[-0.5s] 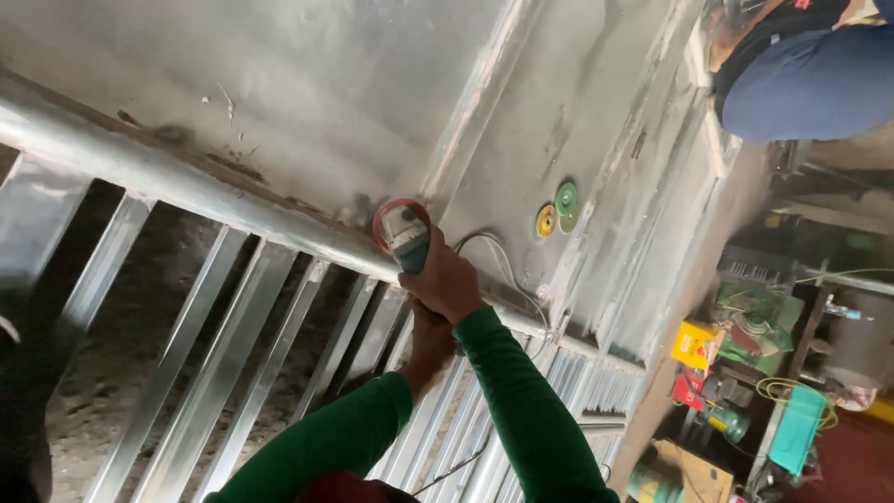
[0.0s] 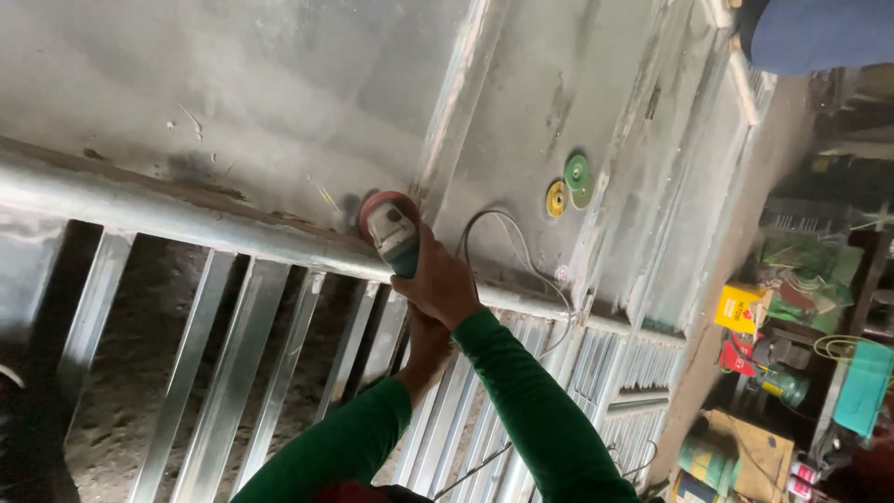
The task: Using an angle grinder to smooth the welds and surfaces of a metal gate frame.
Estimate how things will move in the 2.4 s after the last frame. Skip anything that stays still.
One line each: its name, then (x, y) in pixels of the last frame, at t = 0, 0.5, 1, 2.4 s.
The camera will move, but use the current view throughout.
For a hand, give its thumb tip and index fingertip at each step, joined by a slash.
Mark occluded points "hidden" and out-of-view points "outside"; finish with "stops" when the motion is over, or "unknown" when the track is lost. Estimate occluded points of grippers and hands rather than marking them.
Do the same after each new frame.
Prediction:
teal and silver angle grinder: (398, 243) (384, 236) (372, 236) (431, 233)
right hand: (391, 281)/(418, 226) (379, 274)/(406, 217) (369, 276)/(391, 218) (416, 254)/(430, 218)

